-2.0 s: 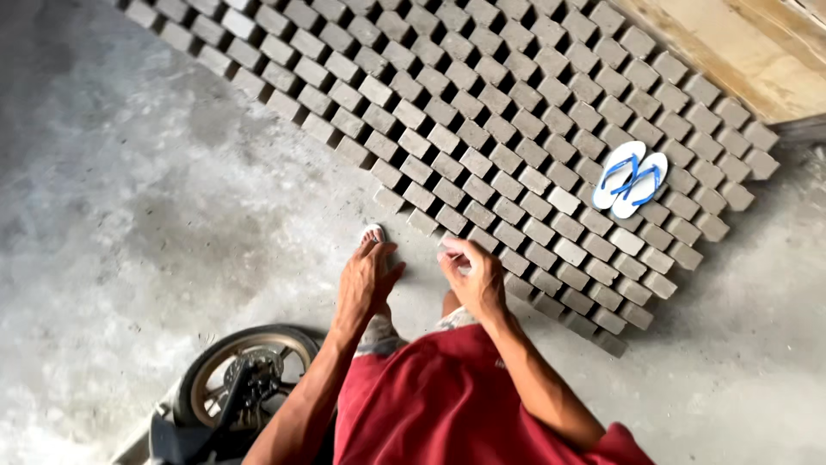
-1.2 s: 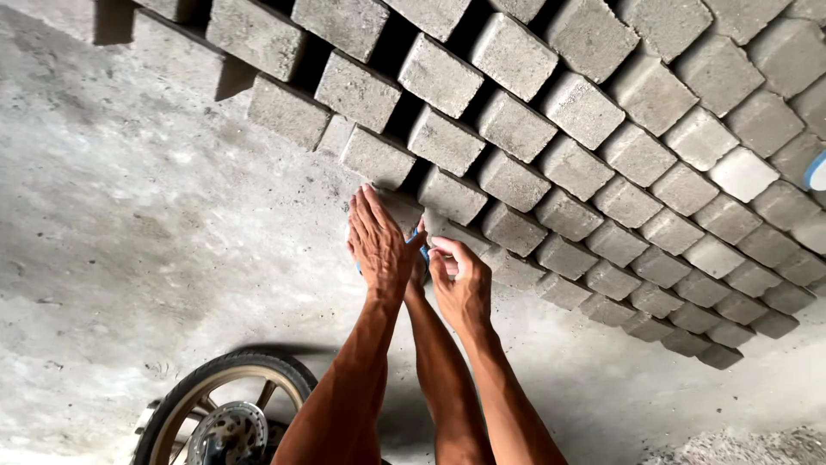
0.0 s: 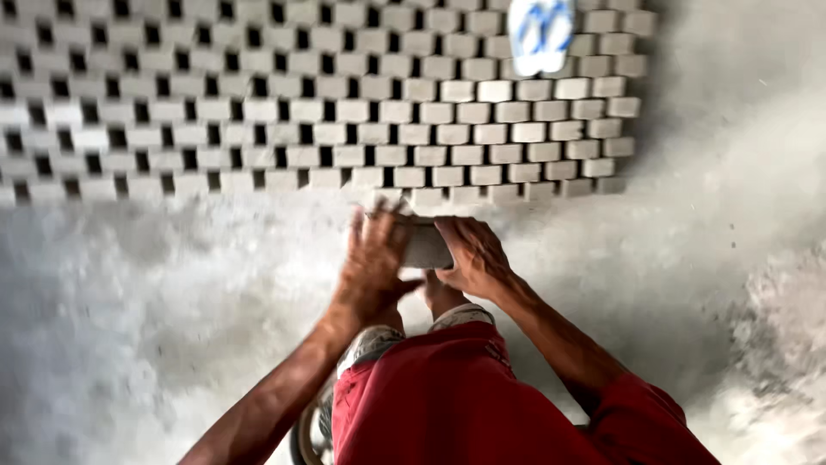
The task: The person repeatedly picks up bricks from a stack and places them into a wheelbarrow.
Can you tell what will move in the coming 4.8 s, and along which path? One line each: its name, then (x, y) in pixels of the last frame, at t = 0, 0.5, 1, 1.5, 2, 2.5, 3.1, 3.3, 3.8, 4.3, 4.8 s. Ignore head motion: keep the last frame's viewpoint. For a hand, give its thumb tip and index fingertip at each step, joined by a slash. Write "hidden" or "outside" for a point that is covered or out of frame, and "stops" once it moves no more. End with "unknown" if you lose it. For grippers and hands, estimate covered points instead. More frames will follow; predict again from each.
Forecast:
gray concrete brick: (421, 243) (649, 337) outside outside outside outside outside outside outside outside outside
left hand: (423, 288)/(414, 214) (602, 336)/(643, 316) (801, 335)/outside outside outside outside outside outside outside outside outside
right hand: (438, 265)/(433, 225) (654, 367)/(677, 330) outside outside outside outside outside outside outside outside outside

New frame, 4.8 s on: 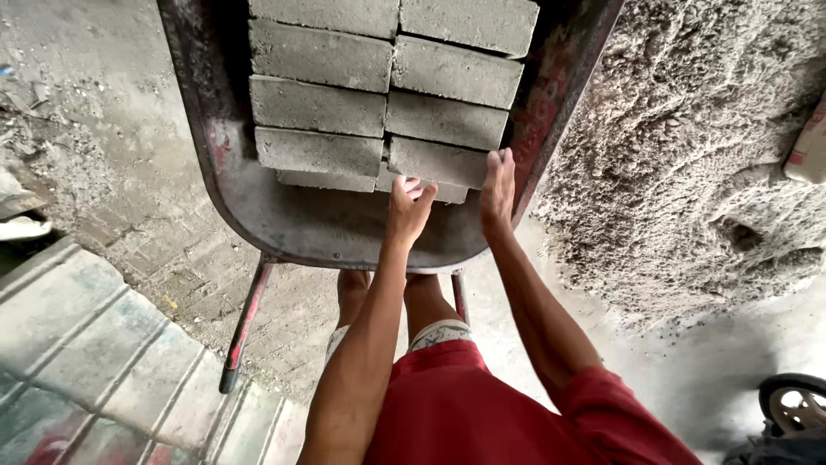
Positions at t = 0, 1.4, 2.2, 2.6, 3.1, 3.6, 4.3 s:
left hand: (434, 186)/(404, 178) outside outside outside outside outside outside
right hand: (493, 153)/(509, 147) outside outside outside outside outside outside

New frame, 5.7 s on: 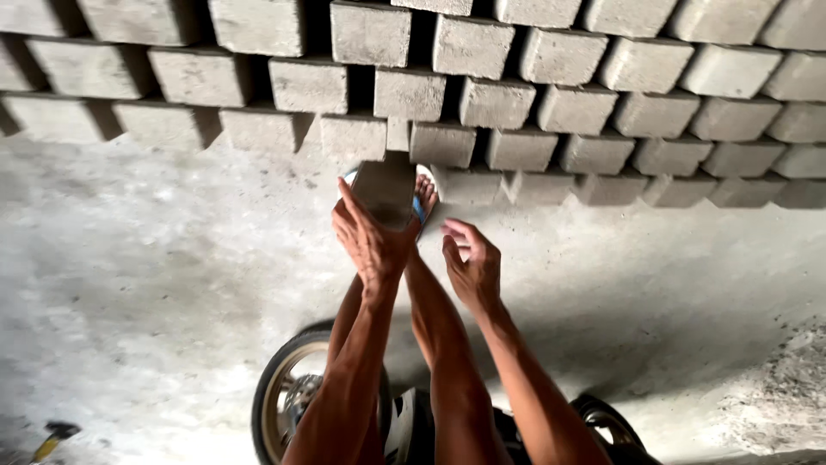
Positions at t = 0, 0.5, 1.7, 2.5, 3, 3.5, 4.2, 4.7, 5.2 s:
gray concrete brick: (385, 194) outside outside outside outside outside outside outside outside
left hand: (416, 220)/(338, 181) outside outside outside outside outside outside outside outside
right hand: (445, 238)/(444, 221) outside outside outside outside outside outside outside outside

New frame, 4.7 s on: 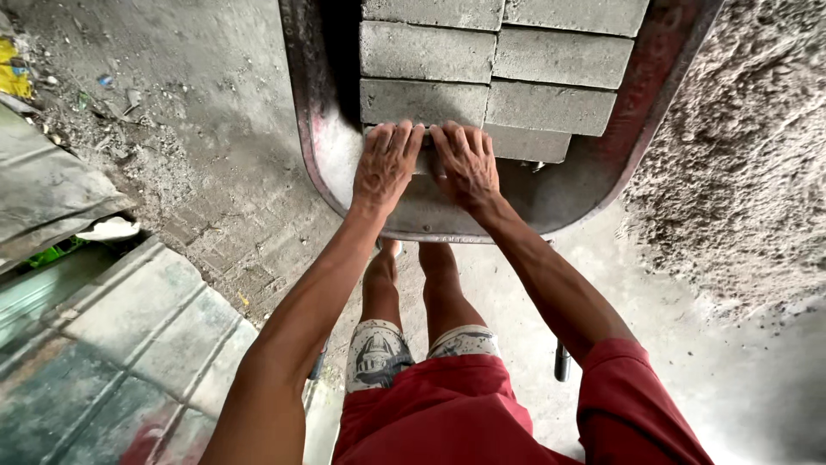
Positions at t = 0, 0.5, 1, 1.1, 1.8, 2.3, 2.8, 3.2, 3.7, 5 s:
gray concrete brick: (425, 150) (422, 142) (438, 162) (438, 162) hidden hidden hidden hidden hidden hidden
left hand: (410, 153)/(417, 129) (409, 143)/(414, 125) (516, 321)/(500, 307) (561, 392)/(562, 380) outside outside outside outside outside outside
right hand: (441, 171)/(433, 129) (437, 162)/(428, 128) (555, 335)/(543, 335) (587, 405)/(608, 396) outside outside outside outside outside outside

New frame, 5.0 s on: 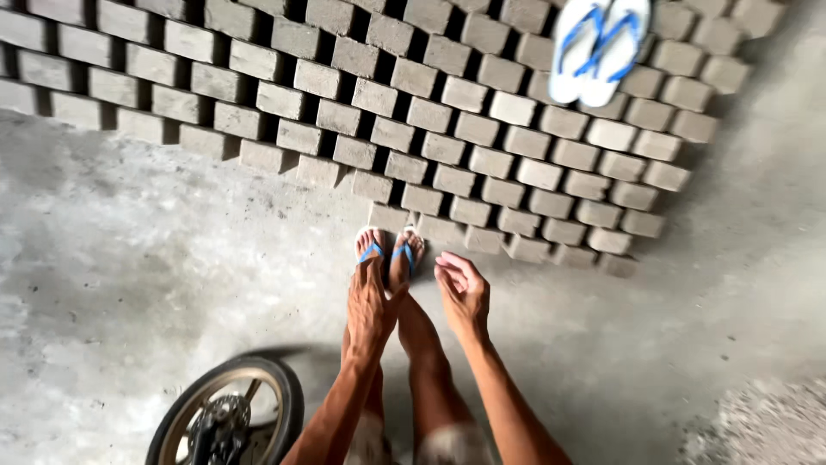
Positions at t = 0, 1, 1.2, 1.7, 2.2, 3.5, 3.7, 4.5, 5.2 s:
gray concrete brick: (388, 217) (384, 220) (384, 249) (475, 412) outside outside outside outside outside
left hand: (406, 286)/(382, 259) (405, 236)/(376, 221) (395, 278)/(357, 256) outside/(490, 378) outside outside outside outside outside
right hand: (437, 271)/(442, 255) (418, 241)/(413, 230) (404, 274)/(416, 233) (488, 450)/(511, 399) outside outside outside outside outside

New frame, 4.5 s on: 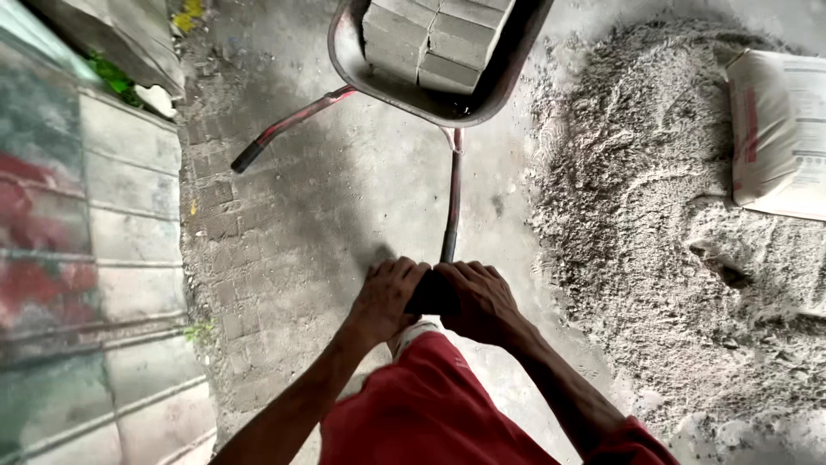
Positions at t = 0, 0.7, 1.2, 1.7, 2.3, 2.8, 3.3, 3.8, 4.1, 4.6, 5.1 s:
gray concrete brick: (391, 59) (391, 59) (391, 59) (391, 59) (387, 64) (390, 31) (390, 31) hidden hidden hidden hidden
gray concrete brick: (431, 291) (445, 68) (460, 62) (457, 63) (452, 102) (452, 60) (452, 60) hidden hidden hidden hidden
left hand: (416, 317)/(426, 266) (427, 84)/(447, 49) (451, 63)/(462, 43) (441, 75)/(448, 36) (386, 38)/(366, 29) (415, 16)/(407, 17) (503, 145)/(521, 153) outside outside outside outside
right hand: (447, 319)/(435, 270) (450, 86)/(454, 53) (466, 86)/(469, 55) (458, 82)/(473, 49) (487, 110)/(496, 96) (497, 44)/(495, 61) (531, 180)/(526, 183) outside outside outside outside

